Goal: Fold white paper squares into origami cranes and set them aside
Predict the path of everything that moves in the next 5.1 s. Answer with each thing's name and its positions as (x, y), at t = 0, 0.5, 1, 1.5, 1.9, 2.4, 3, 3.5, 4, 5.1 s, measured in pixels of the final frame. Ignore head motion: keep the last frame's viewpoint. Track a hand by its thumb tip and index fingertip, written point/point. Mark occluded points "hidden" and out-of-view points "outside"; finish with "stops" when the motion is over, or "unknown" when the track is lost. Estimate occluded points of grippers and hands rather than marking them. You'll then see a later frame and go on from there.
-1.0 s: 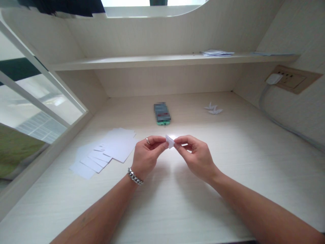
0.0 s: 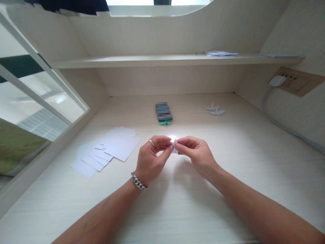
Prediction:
white origami crane: (175, 146) (175, 147) (176, 150) (173, 145) (169, 153) (169, 151) (171, 146) (173, 149) (173, 152) (172, 155)
left hand: (174, 148)/(171, 142) (175, 149)/(171, 143) (176, 150)/(173, 143) (175, 148)/(169, 141) (174, 147)/(167, 139) (171, 143)/(167, 134) (172, 144)/(173, 146) (175, 147)/(172, 144) (175, 149)/(172, 145) (176, 152)/(174, 148)
right hand: (175, 146)/(175, 144) (175, 148)/(175, 146) (175, 147)/(176, 148) (171, 148)/(173, 150) (171, 154)/(173, 158) (171, 153)/(174, 159) (173, 150)/(172, 150) (176, 148)/(175, 144) (174, 150)/(176, 148) (176, 152)/(176, 154)

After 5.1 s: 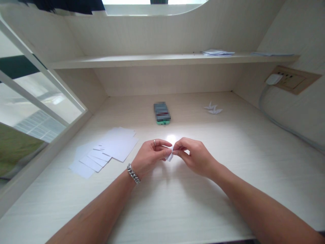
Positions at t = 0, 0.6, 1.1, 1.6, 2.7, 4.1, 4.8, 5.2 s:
white origami crane: (171, 154) (171, 154) (171, 155) (171, 155) (171, 154) (170, 145) stops
left hand: (175, 151)/(173, 147) (174, 150)/(172, 147) (174, 151)/(172, 147) (174, 151)/(172, 147) (175, 151)/(172, 147) (174, 146)/(167, 140) (174, 146)/(165, 142) (174, 147)/(165, 142)
right hand: (174, 151)/(175, 154) (175, 151)/(175, 154) (177, 151)/(177, 154) (175, 153)/(177, 156) (176, 151)/(175, 155) (174, 146)/(173, 147) (173, 147)/(173, 150) (174, 146)/(174, 150)

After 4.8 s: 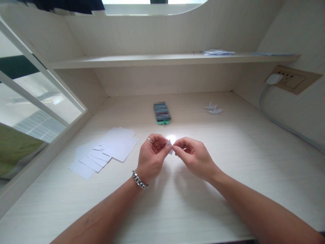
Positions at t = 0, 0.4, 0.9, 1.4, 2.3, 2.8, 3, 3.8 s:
left hand: (174, 146)/(165, 142) (174, 147)/(165, 142) (176, 148)/(168, 141) (174, 147)/(166, 139) (175, 149)/(169, 147) (174, 147)/(169, 147) (176, 147)/(172, 146) (174, 147)/(168, 146)

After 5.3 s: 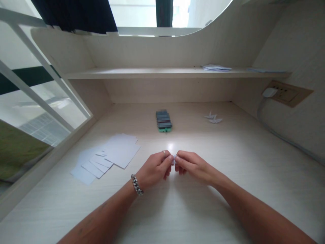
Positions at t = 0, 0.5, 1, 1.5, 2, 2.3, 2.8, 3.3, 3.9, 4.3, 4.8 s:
white origami crane: (174, 161) (176, 154) (175, 157) (176, 152) (177, 153) (177, 155) (177, 153) (176, 153) (177, 149) stops
left hand: (175, 156)/(172, 168) (173, 152)/(171, 161) (176, 154)/(174, 164) (174, 150)/(173, 162) (171, 150)/(172, 163) (174, 151)/(177, 163) (174, 152)/(173, 163) (172, 150)/(170, 160) (173, 152)/(166, 161) (175, 151)/(170, 161) (176, 152)/(173, 161)
right hand: (175, 158)/(179, 169) (181, 152)/(184, 161) (177, 155)/(180, 163) (182, 151)/(183, 159) (184, 151)/(184, 159) (182, 153)/(184, 161) (183, 151)/(184, 159) (183, 148)/(181, 156) (191, 141)/(197, 160) (182, 148)/(185, 157) (186, 143)/(187, 154)

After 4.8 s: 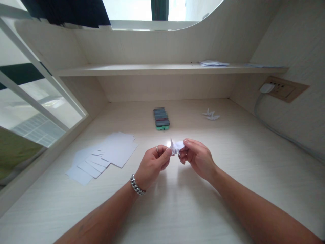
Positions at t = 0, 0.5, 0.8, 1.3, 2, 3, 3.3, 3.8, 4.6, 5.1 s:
white origami crane: (176, 148) (177, 149) (176, 147) (179, 143) (172, 141) (199, 127) (214, 123) (217, 121) stops
left hand: (173, 150)/(170, 159) (176, 153)/(170, 162) (170, 147)/(164, 158) (162, 143)/(158, 156) (166, 144)/(166, 153) (174, 153)/(171, 162) (175, 154)/(171, 163) (176, 157)/(172, 166) stops
right hand: (184, 140)/(185, 151) (181, 141)/(182, 151) (181, 140)/(181, 148) (183, 137)/(184, 145) (185, 137)/(185, 143) (202, 127)/(201, 130) (219, 125)/(218, 127) (220, 123)/(220, 123) stops

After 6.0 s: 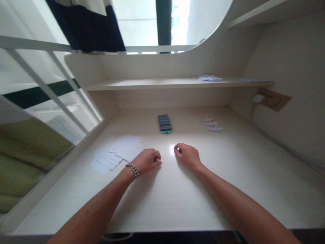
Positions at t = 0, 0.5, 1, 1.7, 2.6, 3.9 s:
white paper square: (129, 148) (127, 152) (130, 154) (172, 147) (172, 158) (171, 158)
left hand: (160, 163)/(160, 164) (128, 154)/(119, 154) (126, 147)/(123, 149) (160, 151)/(156, 148) (165, 166)/(171, 167) (164, 159)/(160, 154)
right hand: (177, 150)/(175, 150) (176, 154)/(174, 155) (176, 154)/(174, 156) (181, 144)/(182, 143) (190, 148)/(186, 143) (181, 161)/(184, 160)

